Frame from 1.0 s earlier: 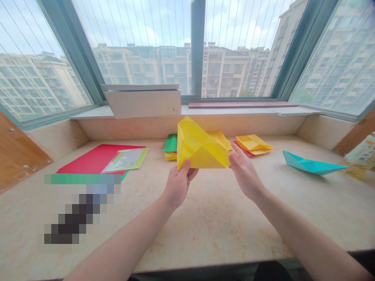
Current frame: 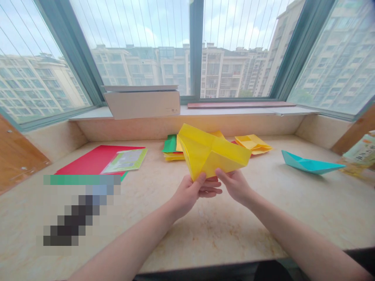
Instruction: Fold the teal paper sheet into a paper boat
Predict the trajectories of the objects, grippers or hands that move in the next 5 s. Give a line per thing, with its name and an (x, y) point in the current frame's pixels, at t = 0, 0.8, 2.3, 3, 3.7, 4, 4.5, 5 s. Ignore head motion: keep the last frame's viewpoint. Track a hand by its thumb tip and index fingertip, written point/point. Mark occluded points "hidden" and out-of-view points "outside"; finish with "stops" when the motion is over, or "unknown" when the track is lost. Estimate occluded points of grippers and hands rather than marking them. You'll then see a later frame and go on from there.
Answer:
yellow folded paper sheet: (212, 152) (211, 158) (206, 157) (202, 198) (201, 198) (200, 198) (200, 203) (194, 199)
left hand: (206, 172)/(216, 179) (212, 180)/(216, 193) (187, 159)/(184, 168) (200, 167)/(203, 176) (196, 165)/(203, 171) (195, 164)/(202, 173) (194, 163)/(197, 179) (194, 164)/(188, 181)
right hand: (215, 169)/(210, 167) (215, 177)/(217, 185) (210, 182)/(205, 178) (213, 183)/(204, 165) (218, 178)/(203, 169) (219, 178)/(204, 169) (218, 179)/(202, 172) (216, 185)/(200, 173)

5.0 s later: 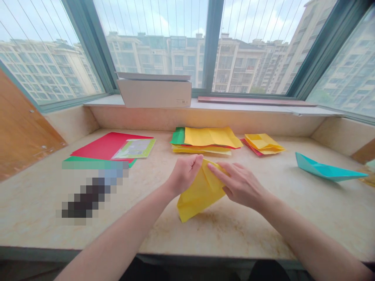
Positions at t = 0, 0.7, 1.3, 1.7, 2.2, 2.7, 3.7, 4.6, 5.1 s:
yellow folded paper sheet: (202, 190) (206, 191) (210, 183) (209, 183) (205, 183) (202, 186) (204, 185) (211, 185) (207, 174)
left hand: (203, 156)/(196, 172) (206, 161)/(197, 174) (208, 164)/(208, 174) (208, 164)/(207, 171) (203, 170)/(202, 165) (206, 176)/(207, 180) (199, 179)/(208, 173) (209, 187)/(215, 184) (200, 172)/(208, 167)
right hand: (223, 180)/(209, 166) (216, 175)/(215, 183) (221, 170)/(214, 174) (219, 172)/(212, 168) (214, 180)/(208, 166) (214, 187)/(208, 185) (214, 176)/(210, 171) (219, 182)/(215, 184) (219, 169)/(214, 167)

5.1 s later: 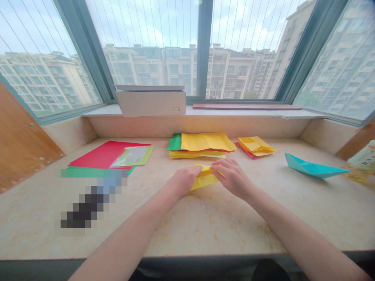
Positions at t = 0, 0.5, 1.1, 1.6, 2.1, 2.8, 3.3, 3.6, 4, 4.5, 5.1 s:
yellow folded paper sheet: (204, 178) (194, 161) (199, 167) (202, 166) (196, 156) (209, 153) (214, 151) (218, 154) (220, 156) (223, 155) (225, 157)
left hand: (197, 176)/(205, 171) (202, 163)/(200, 154) (204, 170)/(205, 158) (202, 162)/(190, 148) (194, 157)/(195, 153) (196, 159)/(193, 148) (203, 164)/(202, 161) (208, 170)/(208, 175) (209, 171)/(209, 183) (213, 173)/(213, 186) (217, 177)/(213, 189)
right hand: (214, 172)/(210, 170) (207, 176)/(205, 159) (210, 178)/(199, 166) (214, 171)/(212, 154) (209, 173)/(202, 171) (229, 156)/(224, 150) (240, 147)/(246, 137) (235, 151)/(242, 139) (238, 150)/(243, 142) (220, 162)/(218, 157) (234, 152)/(224, 151)

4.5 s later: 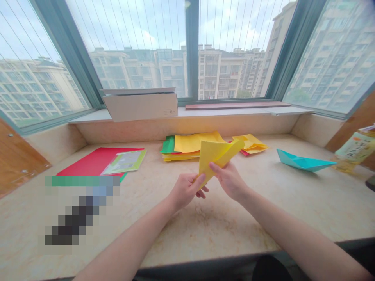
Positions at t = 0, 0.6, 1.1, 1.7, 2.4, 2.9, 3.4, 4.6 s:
yellow folded paper sheet: (214, 156) (217, 158) (213, 158) (215, 157) (218, 158) (223, 158) (219, 158) (219, 158)
left hand: (206, 175)/(206, 188) (209, 178)/(207, 191) (206, 176)/(203, 193) (209, 178)/(207, 194) (211, 180)/(209, 194) (214, 183)/(212, 195) (211, 182)/(208, 198) (211, 181)/(208, 197)
right hand: (211, 164)/(210, 158) (225, 153)/(216, 151) (236, 145)/(227, 144) (217, 158)/(219, 148) (230, 149)/(223, 147) (237, 148)/(230, 145) (246, 145)/(235, 144) (244, 146)/(233, 143)

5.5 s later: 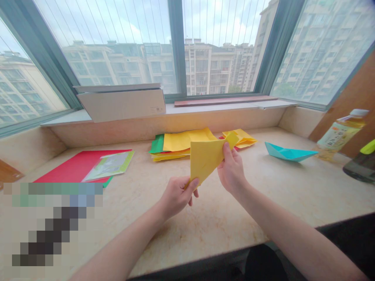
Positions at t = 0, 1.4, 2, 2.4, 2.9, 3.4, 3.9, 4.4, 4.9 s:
yellow folded paper sheet: (206, 158) (204, 155) (198, 155) (196, 149) (201, 159) (201, 162) (198, 166) (204, 166) (202, 167)
left hand: (199, 180)/(197, 197) (195, 177)/(195, 188) (186, 174)/(186, 185) (178, 164)/(178, 175) (179, 168)/(183, 156) (180, 167)/(172, 148) (175, 167)/(175, 159) (183, 169)/(181, 167) (176, 167)/(181, 163)
right hand: (226, 142)/(218, 140) (237, 137)/(226, 137) (232, 138)/(220, 141) (223, 141)/(220, 147) (221, 144)/(218, 141) (217, 148)/(215, 145) (215, 149)/(212, 146) (216, 150)/(217, 145) (217, 152)/(221, 154)

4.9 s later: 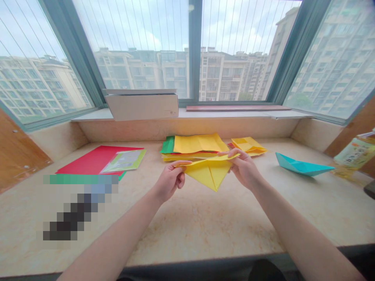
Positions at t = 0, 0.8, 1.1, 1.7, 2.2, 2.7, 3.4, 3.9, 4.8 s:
yellow folded paper sheet: (211, 170) (212, 161) (213, 161) (214, 167) (216, 168) (215, 168) (215, 173) (216, 169) (206, 157)
left hand: (187, 168)/(191, 164) (188, 170)/(181, 152) (190, 171)/(191, 164) (192, 172)/(193, 173) (193, 171)/(195, 167) (194, 170)/(193, 165) (196, 174)/(199, 169) (196, 180)/(202, 169) (183, 160)/(192, 162)
right hand: (227, 157)/(231, 159) (231, 156)/(235, 153) (231, 157)/(234, 154) (228, 158)/(230, 156) (233, 154)/(237, 151) (234, 151)/(236, 146) (244, 152)/(239, 154) (240, 153)/(239, 147) (231, 152)/(233, 154)

